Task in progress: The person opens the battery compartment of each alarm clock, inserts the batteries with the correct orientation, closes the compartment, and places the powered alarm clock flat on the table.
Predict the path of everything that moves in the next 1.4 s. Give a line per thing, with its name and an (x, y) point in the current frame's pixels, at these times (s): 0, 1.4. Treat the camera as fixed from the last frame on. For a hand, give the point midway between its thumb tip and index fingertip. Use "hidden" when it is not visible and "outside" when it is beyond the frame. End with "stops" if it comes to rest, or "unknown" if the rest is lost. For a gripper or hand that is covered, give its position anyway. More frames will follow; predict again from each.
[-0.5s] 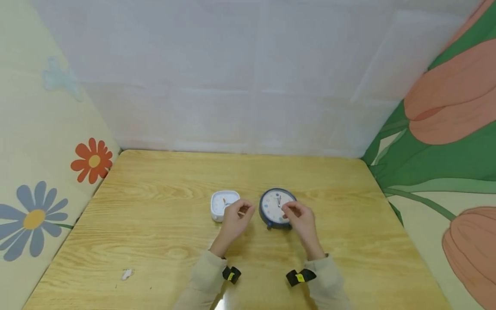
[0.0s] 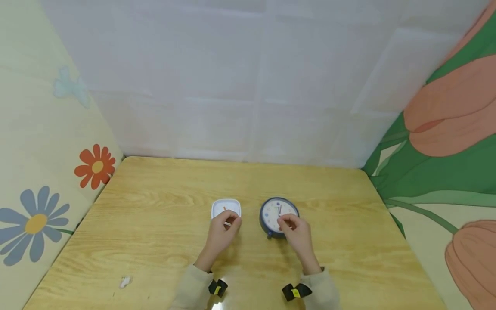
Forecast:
left hand: (242, 222) (213, 216)

